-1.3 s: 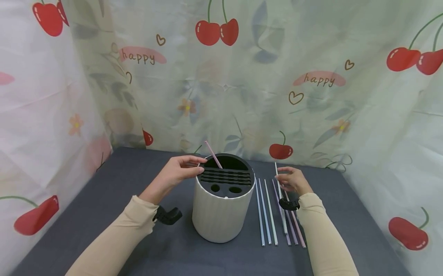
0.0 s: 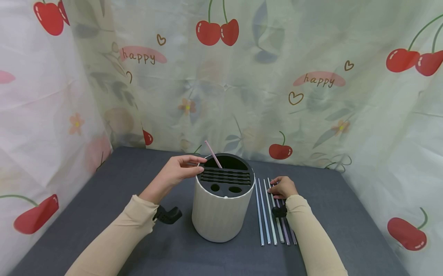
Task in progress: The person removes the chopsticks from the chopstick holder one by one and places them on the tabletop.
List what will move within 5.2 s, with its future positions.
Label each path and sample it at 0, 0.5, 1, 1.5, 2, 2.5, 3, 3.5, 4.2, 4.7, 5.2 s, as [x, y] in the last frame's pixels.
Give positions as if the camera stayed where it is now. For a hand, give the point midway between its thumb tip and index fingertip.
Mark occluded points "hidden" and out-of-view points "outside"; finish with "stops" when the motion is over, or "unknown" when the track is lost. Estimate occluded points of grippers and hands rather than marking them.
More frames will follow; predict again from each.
pink chopstick: [215, 156] [215, 156] [215, 156] [215, 156] [214, 156] [225, 155] [289, 118] [299, 171] [299, 211] [299, 213] hidden
right hand: [268, 186] [268, 186] [269, 156] [233, 133] [214, 155] [223, 144] [297, 95] [295, 145] [289, 188] [287, 190] unknown

